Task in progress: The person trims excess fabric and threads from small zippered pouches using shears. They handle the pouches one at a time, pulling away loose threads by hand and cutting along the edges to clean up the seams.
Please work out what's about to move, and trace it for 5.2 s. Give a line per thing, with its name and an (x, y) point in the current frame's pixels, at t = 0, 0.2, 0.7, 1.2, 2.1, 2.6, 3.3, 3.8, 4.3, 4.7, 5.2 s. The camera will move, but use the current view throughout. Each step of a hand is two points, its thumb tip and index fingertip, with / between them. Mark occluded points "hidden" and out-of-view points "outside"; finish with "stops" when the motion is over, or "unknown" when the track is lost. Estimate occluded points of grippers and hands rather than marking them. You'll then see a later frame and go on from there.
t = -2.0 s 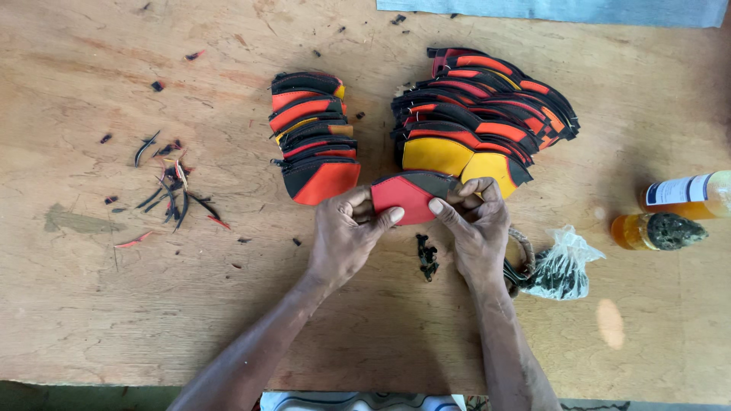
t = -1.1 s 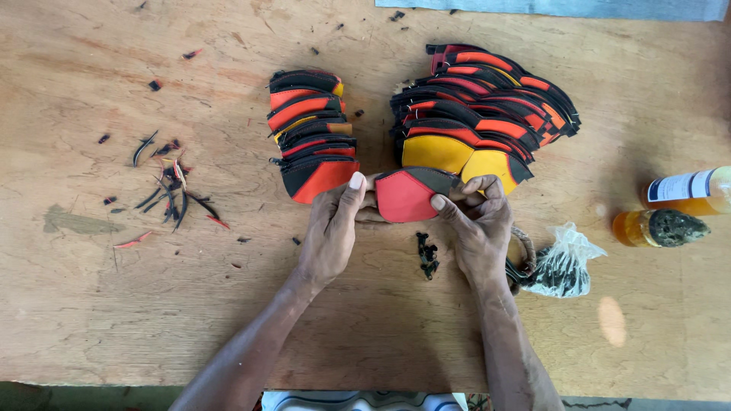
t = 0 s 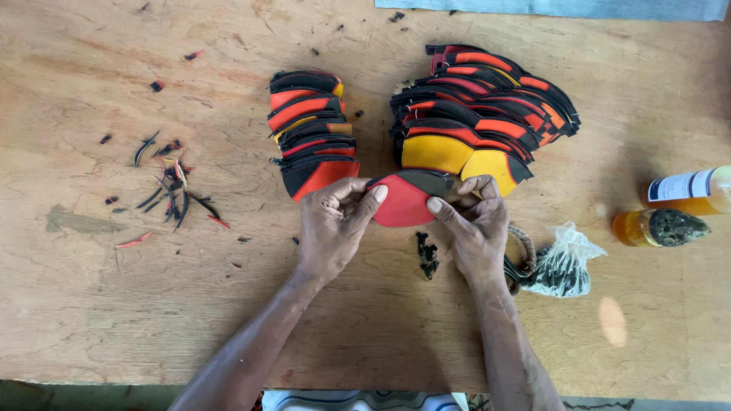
red and black zippered pouch: (409, 198) (406, 202) (394, 222) (388, 229) (377, 235) (375, 227) (373, 216) (372, 235) (375, 240) (373, 246) (370, 245)
small black zipper slider: hidden hidden hidden hidden hidden hidden (436, 198) (436, 188) (416, 207) (404, 213) (399, 214)
left hand: (381, 191)/(380, 192) (381, 193)/(381, 193) (404, 216)/(407, 205) (402, 212)/(404, 201) (390, 205)/(389, 201) (397, 238)/(405, 223) (382, 205)/(352, 205) (379, 217)/(373, 197) (383, 217)/(376, 211) (392, 224)/(387, 215) (395, 226)/(376, 213)
right hand: (433, 203)/(460, 191) (430, 206)/(460, 192) (407, 229)/(434, 206) (399, 229)/(426, 205) (422, 208)/(412, 193) (444, 234)/(431, 223) (444, 208)/(447, 183) (439, 205)/(429, 182) (427, 210)/(424, 200) (421, 213)/(414, 202) (415, 213)/(411, 192)

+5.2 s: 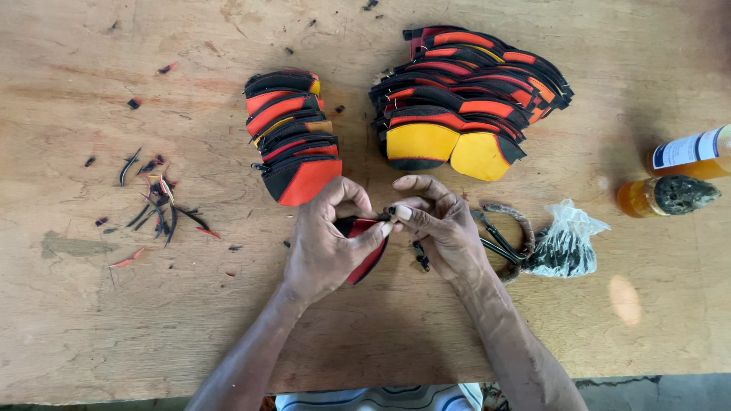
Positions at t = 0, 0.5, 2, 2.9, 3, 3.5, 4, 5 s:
red and black zippered pouch: (362, 247) (363, 246) (368, 255) (385, 219) (388, 226) (383, 230) (379, 238) (366, 231)
small black zipper slider: (391, 211) (388, 210) (394, 229) hidden hidden hidden hidden hidden
left hand: (385, 225)/(364, 214) (386, 220)/(374, 202) (384, 237)/(367, 221) (384, 231)/(398, 211) (384, 233)/(392, 209) (376, 231)/(389, 210) (377, 218)/(377, 212) (358, 205)/(351, 195)
right hand: (407, 210)/(402, 187) (392, 219)/(398, 179) (406, 236)/(399, 228) (397, 213)/(395, 206) (399, 207)/(395, 203) (407, 199)/(401, 201) (397, 207)/(393, 211) (408, 204)/(400, 192)

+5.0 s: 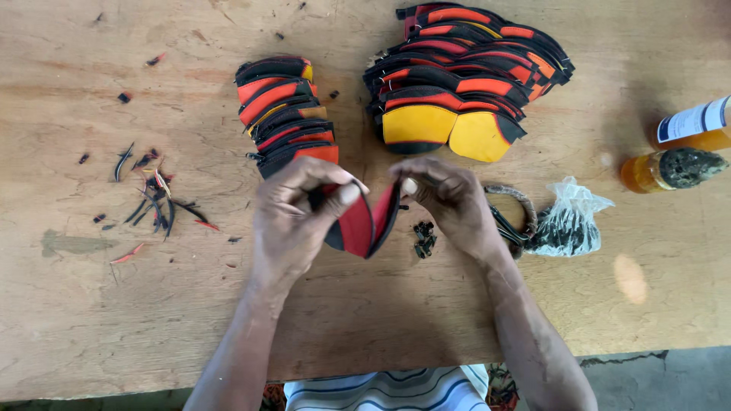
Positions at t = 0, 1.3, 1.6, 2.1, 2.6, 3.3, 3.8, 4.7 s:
red and black zippered pouch: (362, 219) (368, 240) (369, 241) (373, 242) (372, 242) (371, 242) (371, 242) (374, 229)
small black zipper slider: hidden (410, 214) (409, 209) (407, 205) (394, 203) (391, 206) stops
left hand: (352, 193)/(345, 183) (385, 217)/(371, 185) (383, 216)/(368, 183) (388, 217)/(369, 184) (387, 216)/(371, 187) (388, 218)/(366, 196) (386, 212)/(364, 192) (381, 217)/(382, 202)
right hand: (405, 190)/(397, 178) (418, 214)/(404, 200) (419, 209)/(406, 200) (421, 200)/(415, 193) (404, 202)/(395, 195) (402, 205)/(397, 198) (396, 221)/(394, 197) (407, 212)/(402, 210)

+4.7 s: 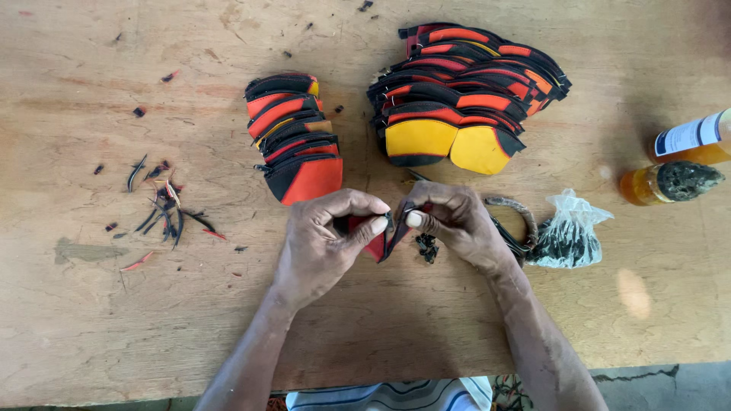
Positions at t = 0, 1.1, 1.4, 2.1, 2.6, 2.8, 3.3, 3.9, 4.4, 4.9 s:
red and black zippered pouch: (376, 236) (386, 245) (388, 246) (387, 246) (388, 246) (388, 246) (391, 246) (392, 247) (390, 242) (375, 233)
small black zipper slider: (388, 216) (398, 230) (400, 230) (400, 230) (400, 230) (400, 230) (401, 227) (402, 228) hidden hidden
left hand: (383, 224)/(384, 210) (392, 234)/(396, 221) (394, 234)/(397, 221) (394, 235)/(399, 219) (394, 234)/(399, 220) (396, 234)/(399, 221) (397, 232)/(400, 216) (396, 230)/(399, 217) (396, 223)/(396, 217) (384, 212)/(387, 215)
right hand: (408, 220)/(404, 218) (398, 241)/(404, 243) (400, 244)/(401, 241) (403, 240)/(401, 242) (403, 240)/(404, 243) (401, 240)/(403, 242) (404, 234)/(406, 238) (404, 236)/(408, 239) (400, 234)/(408, 226) (412, 247)/(391, 232)

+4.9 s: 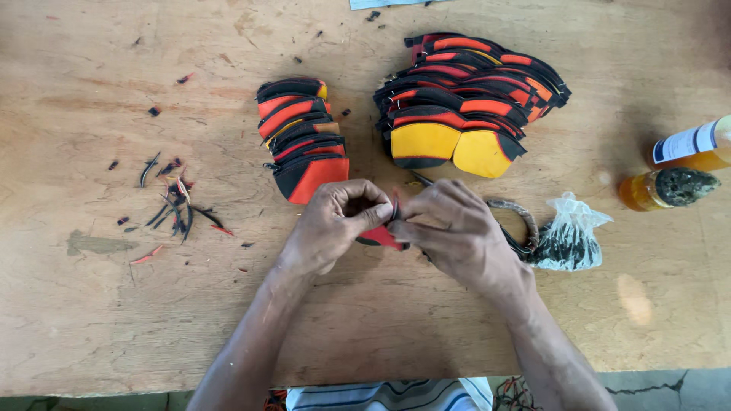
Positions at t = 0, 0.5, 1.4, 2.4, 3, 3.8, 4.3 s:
red and black zippered pouch: (380, 228) (384, 232) (385, 224) (384, 217) (396, 198) (403, 213) (397, 215)
left hand: (390, 210)/(392, 213) (389, 209)/(388, 215) (368, 186)/(380, 174) (373, 183)/(381, 172) (383, 198)/(380, 164) (392, 217)/(393, 184) (399, 207)/(392, 196)
right hand: (416, 242)/(396, 226) (409, 230)/(400, 219) (410, 208)/(413, 210) (394, 198)/(395, 200) (410, 212)/(403, 208) (403, 211)/(399, 212) (396, 217)/(396, 218)

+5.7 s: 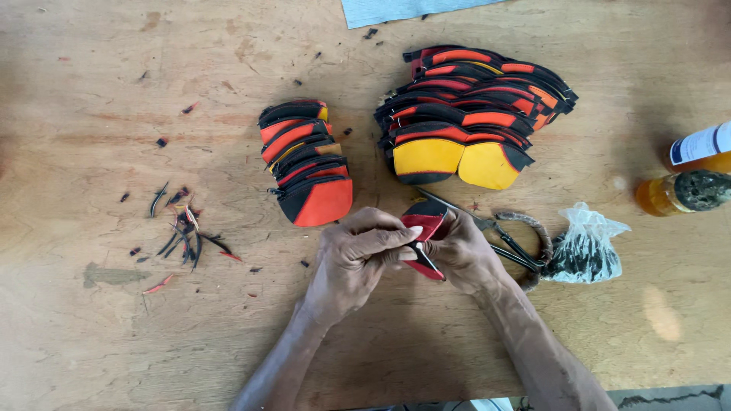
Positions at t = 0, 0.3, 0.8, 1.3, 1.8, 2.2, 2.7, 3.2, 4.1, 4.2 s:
red and black zippered pouch: (423, 237) (415, 248) (398, 247) (395, 249) (388, 251) (384, 268) (386, 248) (396, 239) (403, 242) (402, 241)
left hand: (411, 251)/(421, 230) (405, 243)/(404, 229) (384, 230)/(385, 223) (381, 232)/(380, 226) (373, 231)/(375, 231) (371, 242)/(370, 243) (390, 248)/(387, 228) (386, 250)/(393, 225) (384, 259)/(400, 225) (384, 259)/(398, 225)
right hand: (416, 243)/(411, 223) (410, 235)/(441, 230) (411, 234)/(426, 228) (405, 242)/(427, 233) (397, 251)/(417, 222) (392, 251)/(400, 249) (405, 245)/(405, 227) (405, 252)/(407, 227) (411, 247)/(414, 230) (414, 246)/(414, 230)

